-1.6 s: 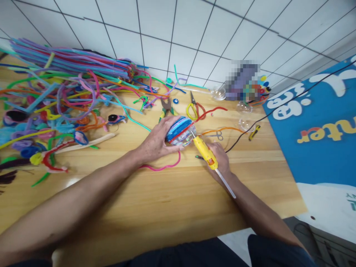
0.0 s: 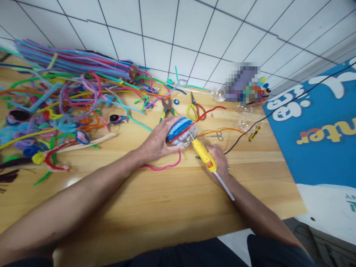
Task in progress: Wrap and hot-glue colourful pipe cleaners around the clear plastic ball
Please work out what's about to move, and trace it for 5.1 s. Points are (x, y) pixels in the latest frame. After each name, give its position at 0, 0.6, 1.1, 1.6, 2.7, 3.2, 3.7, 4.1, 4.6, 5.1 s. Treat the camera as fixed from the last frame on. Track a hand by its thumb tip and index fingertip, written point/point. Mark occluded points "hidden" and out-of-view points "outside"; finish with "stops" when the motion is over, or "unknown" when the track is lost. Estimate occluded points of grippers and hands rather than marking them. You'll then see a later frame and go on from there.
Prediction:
yellow hot glue gun: (205, 156) (206, 152) (206, 154) (207, 155) (208, 156) (211, 153) (209, 155) (210, 155) (211, 153) (215, 145)

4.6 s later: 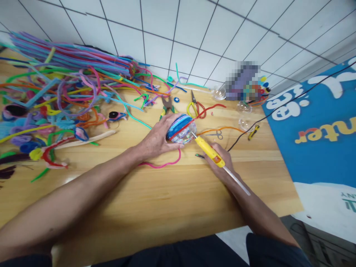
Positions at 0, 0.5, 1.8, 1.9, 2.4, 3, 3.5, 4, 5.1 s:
yellow hot glue gun: (210, 151) (214, 143) (215, 141) (215, 141) (215, 141) (213, 141) (213, 141) (207, 154) (205, 154)
right hand: (202, 152)/(203, 152) (207, 149)/(202, 149) (212, 148)/(204, 150) (211, 148)/(205, 150) (210, 147)/(204, 150) (207, 148)/(202, 151) (207, 148)/(203, 152) (202, 154)/(199, 148) (206, 156)/(200, 145)

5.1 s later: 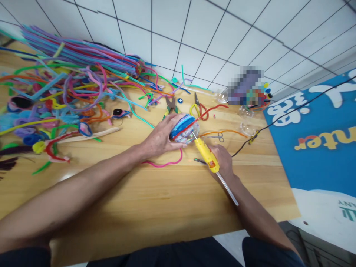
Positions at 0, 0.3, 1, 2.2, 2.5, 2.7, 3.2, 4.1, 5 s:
yellow hot glue gun: (207, 155) (207, 155) (208, 154) (207, 154) (207, 154) (207, 154) (208, 154) (208, 153) (214, 147)
right hand: (208, 157)/(202, 147) (204, 155)/(202, 148) (209, 156)/(202, 146) (207, 155)/(202, 147) (205, 155)/(201, 148) (203, 155)/(201, 148) (202, 154)/(201, 149) stops

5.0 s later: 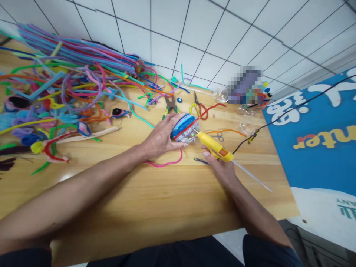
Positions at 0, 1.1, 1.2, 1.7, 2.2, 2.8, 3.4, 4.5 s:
yellow hot glue gun: (214, 146) (207, 154) (206, 155) (204, 155) (204, 154) (206, 156) (207, 158) (208, 151)

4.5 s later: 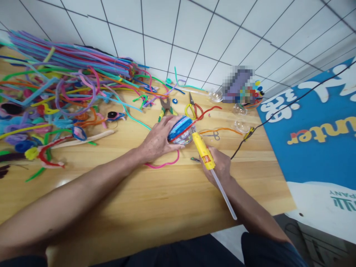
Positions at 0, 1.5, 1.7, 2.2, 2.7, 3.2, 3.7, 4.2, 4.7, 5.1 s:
yellow hot glue gun: (204, 151) (233, 129) stops
slim metal utility knife: (196, 159) (196, 159) (196, 159) (202, 159) (195, 132) (195, 133) (192, 138) (194, 135) (194, 136) (197, 145)
right hand: (201, 155)/(199, 150) (226, 130)/(226, 131) (226, 136)/(231, 137) (205, 159)/(205, 159) (198, 134)/(199, 136) (196, 134)/(200, 138) (193, 139)/(195, 143) (197, 136)/(199, 140) (195, 137)/(199, 141) (194, 144)/(196, 144)

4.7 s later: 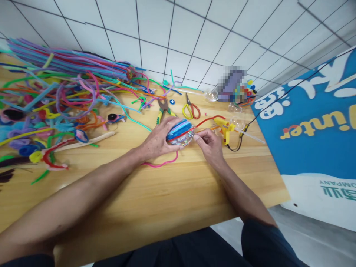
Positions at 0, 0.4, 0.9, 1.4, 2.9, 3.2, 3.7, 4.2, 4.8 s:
slim metal utility knife: (191, 134) (195, 142) (191, 140) (192, 140) (194, 138) (196, 143) (195, 137) (194, 138) (190, 146)
left hand: (182, 148)/(184, 120) (182, 147)/(179, 118) (183, 148)/(178, 119) (183, 148)/(180, 120) (183, 146)/(180, 119) (183, 146)/(179, 119) (182, 145)/(179, 118) (184, 146)/(177, 113) (185, 141)/(187, 136)
right hand: (192, 135)/(196, 139) (192, 142)/(193, 142) (190, 140)/(190, 144) (193, 140)/(193, 145) (194, 139)/(195, 144) (193, 140)/(192, 145) (195, 136)/(196, 140) (192, 141)/(196, 144) (191, 147)/(192, 150)

